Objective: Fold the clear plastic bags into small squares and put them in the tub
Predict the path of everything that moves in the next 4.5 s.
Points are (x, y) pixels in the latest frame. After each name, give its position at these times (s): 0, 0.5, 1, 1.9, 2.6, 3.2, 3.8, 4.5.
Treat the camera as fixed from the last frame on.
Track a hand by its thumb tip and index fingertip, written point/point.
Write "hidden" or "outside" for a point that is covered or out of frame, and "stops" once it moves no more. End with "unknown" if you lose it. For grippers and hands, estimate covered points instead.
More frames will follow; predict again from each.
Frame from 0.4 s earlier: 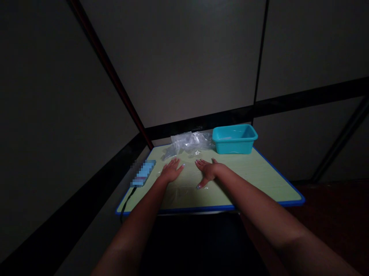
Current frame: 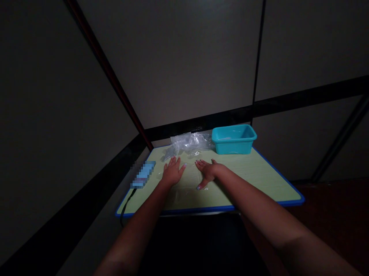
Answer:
left hand: (185, 165)/(180, 158) (200, 176)/(194, 168) (185, 184)/(181, 172) (190, 178)/(184, 169) (190, 181)/(183, 172) (173, 189)/(165, 177) (194, 183)/(188, 171) (197, 169)/(194, 162)
right hand: (199, 191)/(194, 163) (199, 191)/(194, 163) (199, 191)/(194, 163) (194, 183)/(193, 161) (195, 185)/(193, 162) (199, 189)/(193, 162) stops

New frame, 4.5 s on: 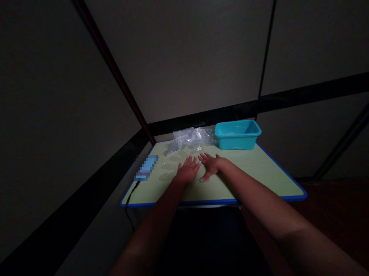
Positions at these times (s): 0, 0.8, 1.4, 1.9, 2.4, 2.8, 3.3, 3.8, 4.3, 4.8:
left hand: (199, 163)/(196, 157) (181, 164)/(176, 158) stops

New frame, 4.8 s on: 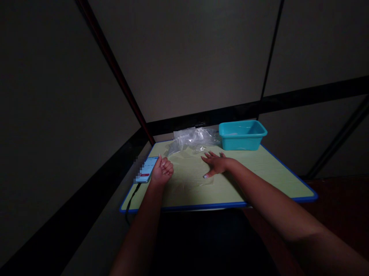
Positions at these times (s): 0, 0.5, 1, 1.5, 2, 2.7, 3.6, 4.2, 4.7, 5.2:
left hand: (161, 153)/(162, 166) (155, 154)/(158, 165) (148, 158)/(152, 171) (145, 159)/(151, 173) (144, 159)/(152, 174) (146, 158)/(153, 173) (149, 157)/(155, 172) (203, 177)/(194, 162) (207, 185)/(194, 165) (198, 175)/(192, 160)

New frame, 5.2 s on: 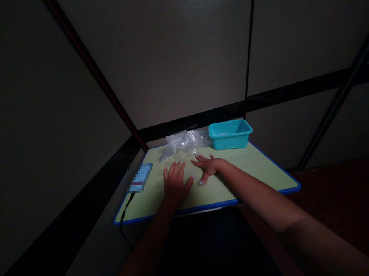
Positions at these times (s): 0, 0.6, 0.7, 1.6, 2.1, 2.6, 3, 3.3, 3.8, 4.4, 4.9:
left hand: (191, 177)/(185, 163) (179, 196)/(176, 179) (178, 195)/(175, 178) (167, 209)/(173, 199) (167, 192)/(171, 188) (175, 177)/(179, 176) (180, 178)/(181, 173) (181, 179)/(179, 166) (180, 189)/(182, 178) (181, 194)/(184, 181) (182, 193)/(183, 179)
right hand: (202, 186)/(191, 160) (200, 185)/(192, 161) (200, 185)/(192, 160) (199, 184)/(192, 160) (200, 186)/(192, 161) (201, 187)/(192, 161) (201, 187)/(192, 161) (201, 186)/(191, 161) (201, 186)/(192, 161) (201, 186)/(192, 161) (192, 173)/(191, 160)

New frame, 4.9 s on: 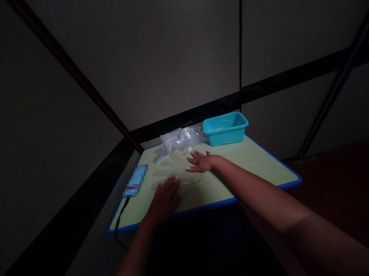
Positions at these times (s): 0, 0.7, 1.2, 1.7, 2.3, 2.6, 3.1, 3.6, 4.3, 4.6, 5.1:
left hand: (178, 194)/(179, 180) (181, 194)/(178, 178) (178, 193)/(178, 179) (178, 194)/(178, 178) (179, 194)/(181, 180) (179, 194)/(183, 183) (182, 196)/(180, 177) (197, 185)/(193, 172) (170, 174)/(165, 166) (183, 167)/(179, 155) (190, 179)/(186, 159)
right hand: (188, 172)/(187, 158) (188, 168)/(186, 158) (193, 182)/(195, 174) (188, 179)/(185, 165) (191, 185)/(184, 161) (201, 191)/(185, 163) (200, 188)/(187, 160) unknown

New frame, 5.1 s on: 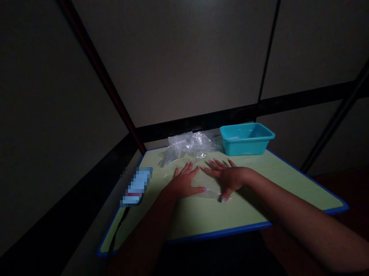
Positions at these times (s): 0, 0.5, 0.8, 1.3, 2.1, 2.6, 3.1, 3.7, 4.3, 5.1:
left hand: (205, 190)/(198, 167) (206, 184)/(199, 164) (188, 167)/(185, 161) (191, 174)/(190, 164) (191, 172)/(187, 162) (192, 171)/(191, 164) (193, 171)/(191, 164) (191, 166)/(191, 160) (189, 165)/(191, 162) (188, 162)/(190, 162)
right hand: (224, 205)/(203, 168) (215, 188)/(204, 163) (211, 169)/(213, 161) (213, 170)/(217, 167) (214, 168)/(214, 167) (213, 169)/(214, 167) stops

